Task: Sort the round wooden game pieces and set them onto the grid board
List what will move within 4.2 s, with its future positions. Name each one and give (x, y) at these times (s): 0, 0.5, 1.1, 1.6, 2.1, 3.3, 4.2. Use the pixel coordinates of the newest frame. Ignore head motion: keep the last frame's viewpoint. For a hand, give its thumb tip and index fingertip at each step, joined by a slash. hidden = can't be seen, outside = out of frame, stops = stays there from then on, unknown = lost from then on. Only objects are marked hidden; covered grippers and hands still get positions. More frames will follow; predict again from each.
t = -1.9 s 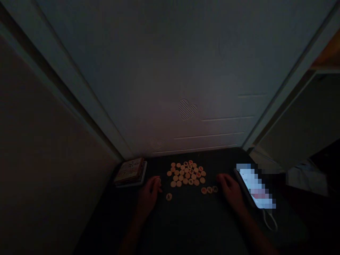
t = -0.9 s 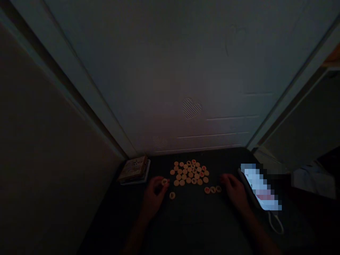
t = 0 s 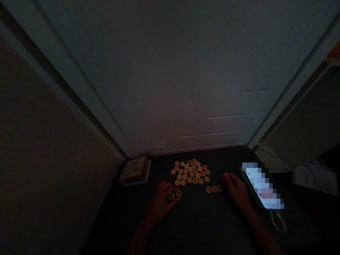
round wooden game piece: (177, 183) (177, 183) (177, 183) (172, 180) (170, 176) (169, 174) (183, 191)
left hand: (179, 197)/(180, 192) (170, 202)/(177, 189) (177, 185)/(177, 182) (174, 183)/(177, 177) (172, 177)/(171, 175) (169, 174)/(172, 170) (184, 192)/(184, 190)

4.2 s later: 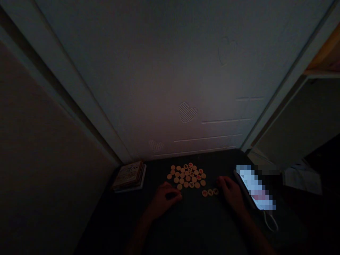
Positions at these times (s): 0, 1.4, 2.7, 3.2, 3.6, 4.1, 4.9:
round wooden game piece: (203, 183) (202, 183) (217, 172) (219, 171) (211, 179) (201, 194) (199, 195)
left hand: (181, 197)/(181, 195) (163, 178)/(164, 177) (164, 178)/(165, 178) stops
right hand: (220, 178)/(217, 181) (203, 182)/(205, 184) (217, 172)/(216, 169) (218, 171)/(218, 167) (211, 181)/(210, 175) (202, 199)/(200, 194) (201, 200)/(198, 194)

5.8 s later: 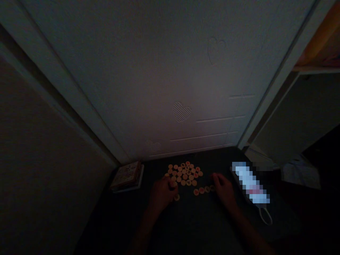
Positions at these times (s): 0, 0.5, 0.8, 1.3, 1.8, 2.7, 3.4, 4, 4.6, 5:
round wooden game piece: (174, 184) (155, 173) (157, 174) (158, 173) (158, 172) (182, 194) stops
round wooden game piece: (167, 176) (167, 176) (167, 176) (167, 176) (167, 176) (167, 176) (167, 176) (166, 176) (159, 173) (159, 172)
left hand: (174, 187)/(172, 188) (156, 175)/(155, 170) (156, 175)/(157, 171) (157, 174)/(155, 171) (159, 174)/(157, 169) (183, 198)/(185, 193) (165, 178)/(165, 174) (168, 177)/(165, 172) (156, 172)/(157, 170) (160, 173)/(158, 168)

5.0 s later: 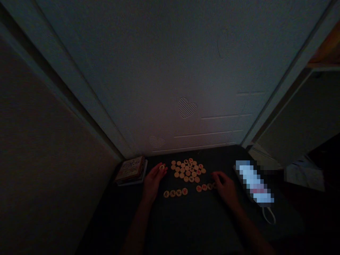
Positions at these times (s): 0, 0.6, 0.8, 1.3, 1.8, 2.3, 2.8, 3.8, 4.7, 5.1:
round wooden game piece: (162, 167) (163, 169) (164, 170) (163, 200) (165, 202) stops
round wooden game piece: (203, 171) (203, 171) (203, 171) (203, 171) (203, 171) (203, 171) (203, 170) (212, 169) (222, 178) (218, 192)
left hand: (163, 169)/(162, 164) (165, 169)/(162, 166) (165, 170)/(163, 167) (165, 205)/(164, 196) (167, 203)/(165, 200) (164, 182)/(164, 179) (166, 170)/(167, 169) stops
right hand: (214, 174)/(211, 174) (214, 174)/(212, 175) (214, 174)/(212, 175) (214, 174)/(212, 176) (214, 174)/(212, 175) (213, 174)/(211, 175) (203, 173)/(203, 172) (215, 165)/(213, 163) (223, 181)/(220, 176) (219, 189)/(219, 188)

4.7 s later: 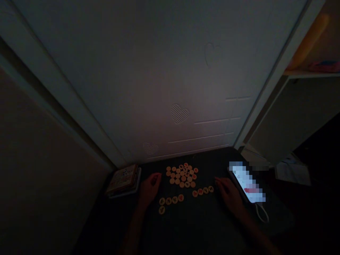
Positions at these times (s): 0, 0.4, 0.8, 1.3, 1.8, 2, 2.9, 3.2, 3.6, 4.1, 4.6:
round wooden game piece: (217, 181) (214, 196) stops
round wooden game piece: (172, 181) (172, 181) (172, 181) (172, 181) (162, 178) (162, 176) (162, 179) (162, 181) (163, 191) (162, 195) (163, 195)
left hand: (161, 176)/(161, 175) (161, 176)/(161, 175) (163, 177)/(164, 175) (173, 186)/(170, 179) (165, 179)/(162, 176) (165, 178)/(162, 176) (163, 177)/(163, 177) (163, 178)/(164, 179) (166, 188)/(167, 187) (165, 192)/(166, 192) (161, 182)/(162, 182)
right hand: (218, 184)/(215, 179) (214, 192)/(214, 192) (219, 187)/(218, 184) (211, 165)/(209, 164) (212, 166)/(210, 166) (211, 166)/(210, 166) (211, 167)/(210, 166) (211, 167)/(209, 166) (211, 167)/(209, 166) (210, 168)/(209, 166) (200, 174)/(196, 170)

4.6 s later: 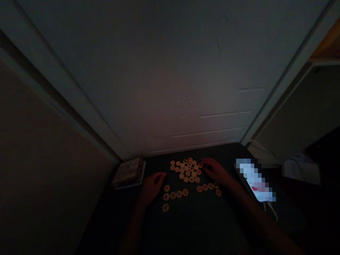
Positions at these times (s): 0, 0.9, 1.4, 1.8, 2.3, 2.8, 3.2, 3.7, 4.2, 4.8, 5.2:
round wooden game piece: (201, 166) (216, 177) (215, 176) (213, 178) stops
round wooden game piece: (182, 176) (182, 176) (182, 176) (182, 176) (182, 176) (181, 176) (180, 177) (179, 170) (178, 170) (177, 175) (174, 172)
left hand: (165, 176)/(167, 176) (165, 176)/(166, 176) (165, 176)/(166, 176) (165, 175)/(166, 175) (167, 173)/(168, 171) (182, 179)/(186, 175) (181, 180)/(185, 176) (180, 172)/(181, 168) (177, 169)/(181, 167) (178, 174)/(177, 172) (175, 173)/(175, 168)
right hand: (205, 169)/(201, 166) (218, 179)/(215, 177) (216, 180)/(214, 178) (219, 177)/(216, 178) (219, 177)/(215, 177) (220, 176)/(217, 177) stops

